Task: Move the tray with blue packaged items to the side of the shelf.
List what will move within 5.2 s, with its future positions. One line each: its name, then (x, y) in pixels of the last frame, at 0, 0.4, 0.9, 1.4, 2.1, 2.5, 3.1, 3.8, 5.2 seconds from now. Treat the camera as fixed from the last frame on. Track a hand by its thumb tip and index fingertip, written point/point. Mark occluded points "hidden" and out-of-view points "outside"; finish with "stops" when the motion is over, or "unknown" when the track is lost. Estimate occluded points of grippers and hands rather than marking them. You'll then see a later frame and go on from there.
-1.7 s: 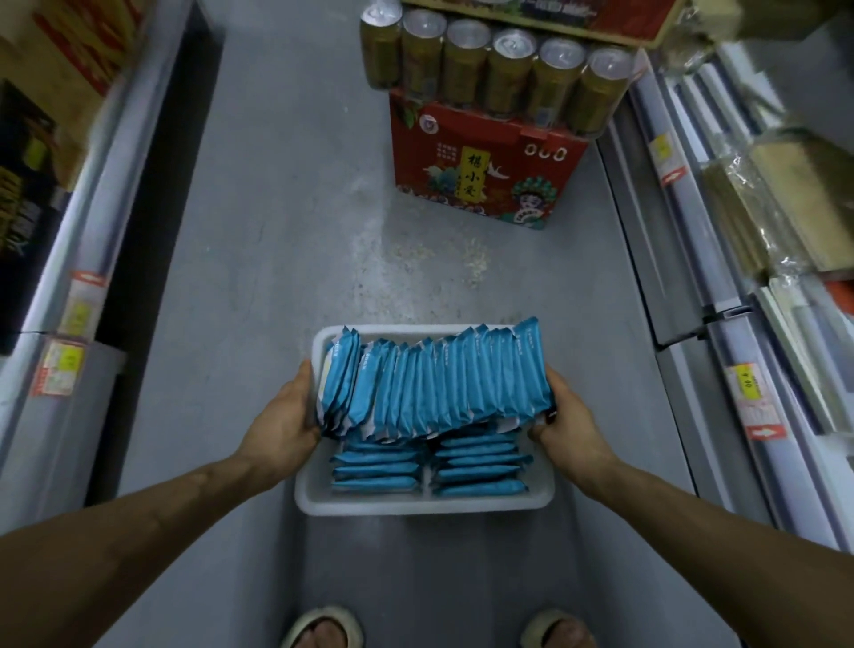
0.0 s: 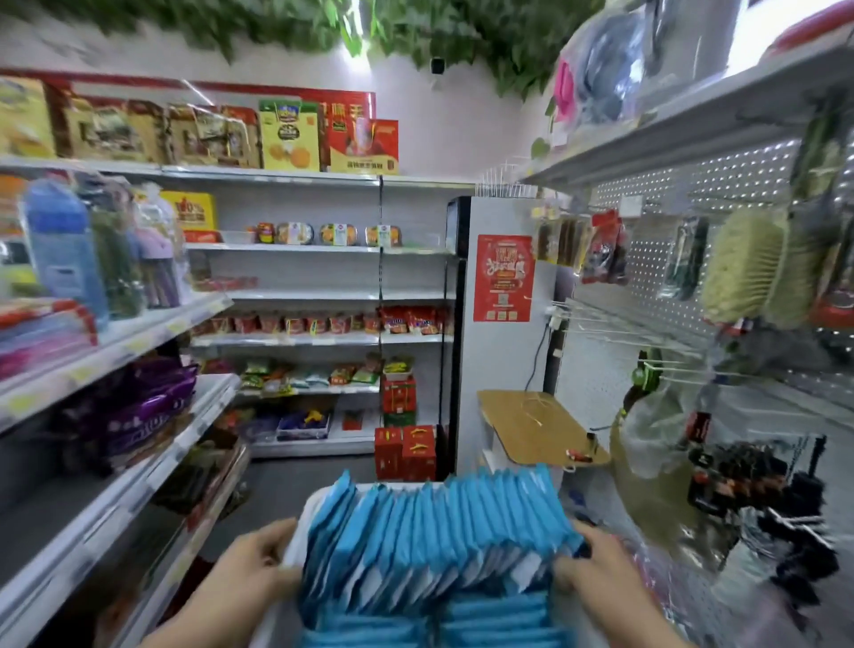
white plastic tray: hidden (422, 548) (431, 494) (639, 598) hidden hidden hidden hidden hidden

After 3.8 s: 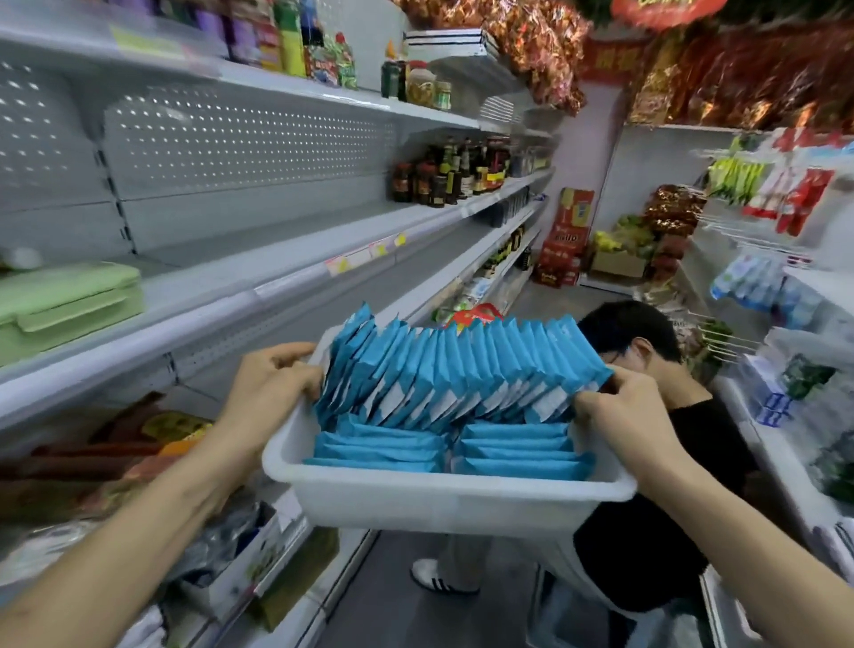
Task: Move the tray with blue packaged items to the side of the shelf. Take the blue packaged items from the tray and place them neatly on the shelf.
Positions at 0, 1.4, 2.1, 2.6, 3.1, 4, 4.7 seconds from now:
white plastic tray: (450, 444) (480, 306) (480, 316) (476, 302) stops
blue and white wipes packet: hidden (454, 307) (454, 307) (454, 307) (460, 309) (445, 291) (418, 286)
left hand: (321, 390)/(331, 350) (460, 329)/(445, 321) (467, 338)/(454, 338) (432, 321)/(426, 311) (454, 318)/(462, 309) (428, 299)/(440, 303) (406, 295)/(419, 295)
right hand: (579, 406)/(569, 390) (495, 295)/(482, 290) (495, 302)/(482, 297) (499, 291)/(488, 287) (498, 306)/(486, 300) (460, 314)/(449, 307) (460, 319)/(446, 324)

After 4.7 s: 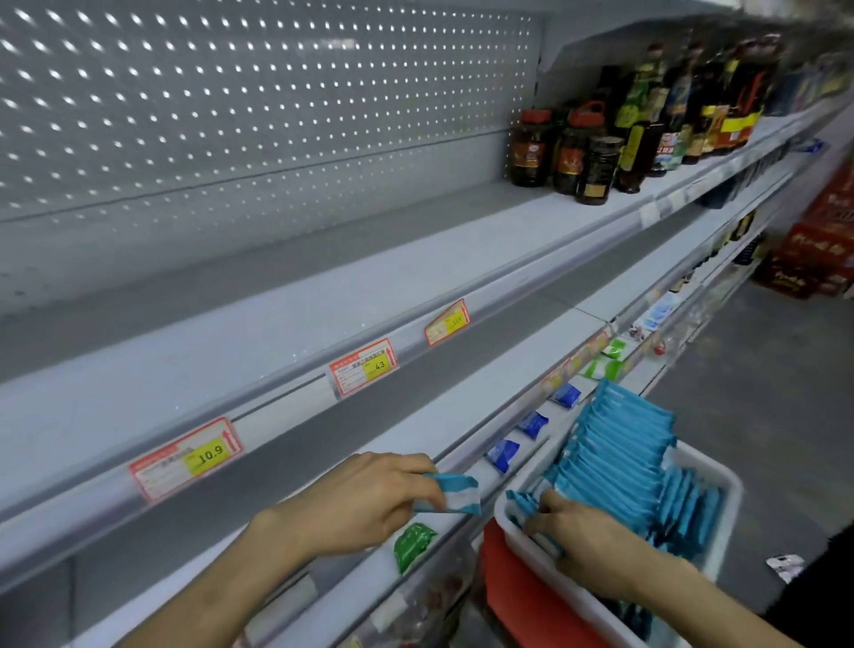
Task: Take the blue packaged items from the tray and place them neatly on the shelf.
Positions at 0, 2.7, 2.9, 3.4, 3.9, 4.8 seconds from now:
blue and white wipes packet: (443, 493) hidden hidden hidden outside hidden
blue and white wipes packet: (534, 514) hidden hidden hidden hidden outside

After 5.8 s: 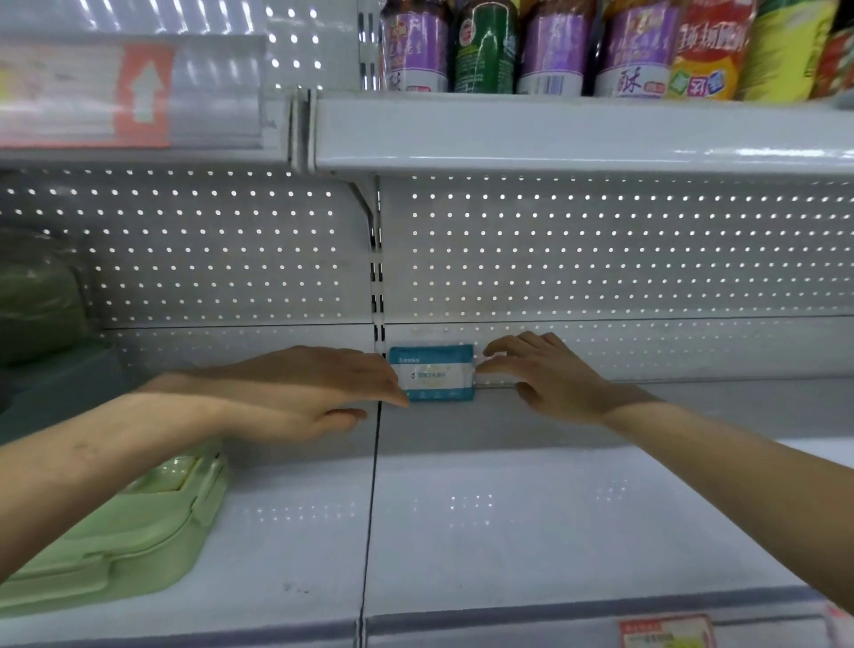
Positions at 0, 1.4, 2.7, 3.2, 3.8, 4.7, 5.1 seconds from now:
blue and white wipes packet: hidden hidden outside outside outside (559, 416) (282, 403)
blue and white wipes packet: hidden hidden hidden outside outside (684, 431) (463, 392)
left hand: (371, 403)/(407, 387) outside outside outside outside (481, 389)/(537, 396) (249, 383)/(307, 388)
right hand: (532, 387)/(486, 370) outside outside outside outside (723, 406)/(655, 420) (487, 367)/(448, 390)

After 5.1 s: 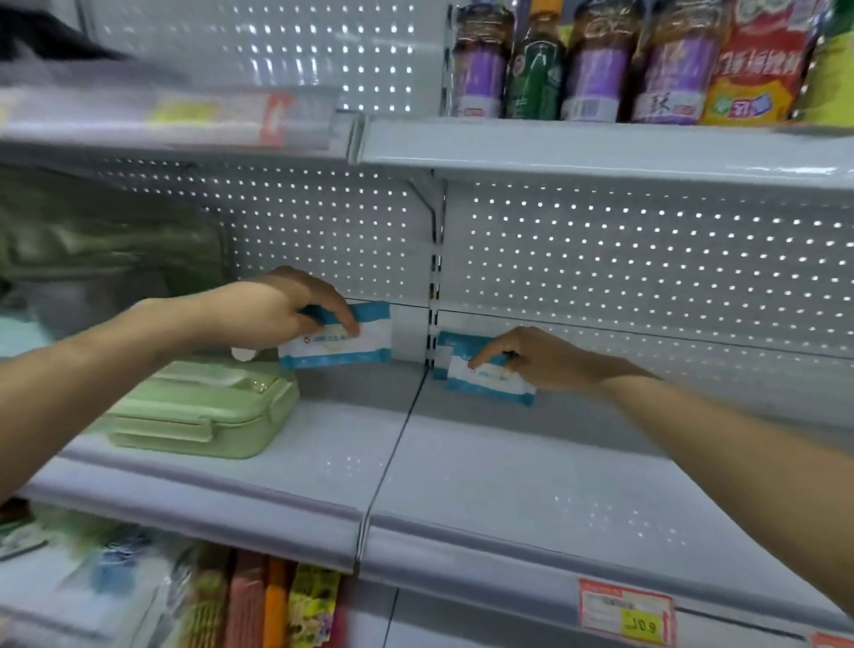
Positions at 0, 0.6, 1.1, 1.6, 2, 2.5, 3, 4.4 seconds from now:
blue and white wipes packet: (335, 335) (336, 330) (451, 352) (467, 362) (471, 362) (512, 373) hidden hidden
blue and white wipes packet: (491, 373) (471, 362) hidden hidden hidden hidden hidden hidden
left hand: (318, 324)/(356, 334) (331, 318)/(360, 331) (445, 344)/(470, 361) (460, 354)/(481, 369) (473, 348)/(499, 359) outside outside outside
right hand: (517, 355)/(478, 368) (487, 360)/(461, 362) (570, 365)/(533, 354) (636, 391)/(601, 376) (656, 402)/(614, 380) outside outside unknown

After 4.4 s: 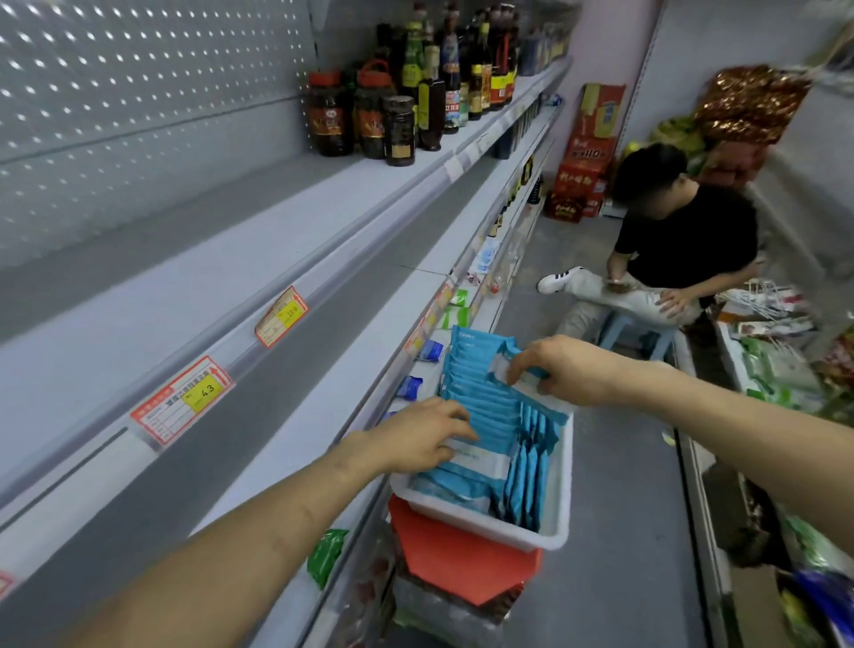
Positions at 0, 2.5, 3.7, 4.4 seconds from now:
blue and white wipes packet: (534, 382) outside hidden hidden
blue and white wipes packet: (470, 461) hidden outside outside
right hand: (547, 383)/(509, 381) outside outside (266, 261)/(208, 264)

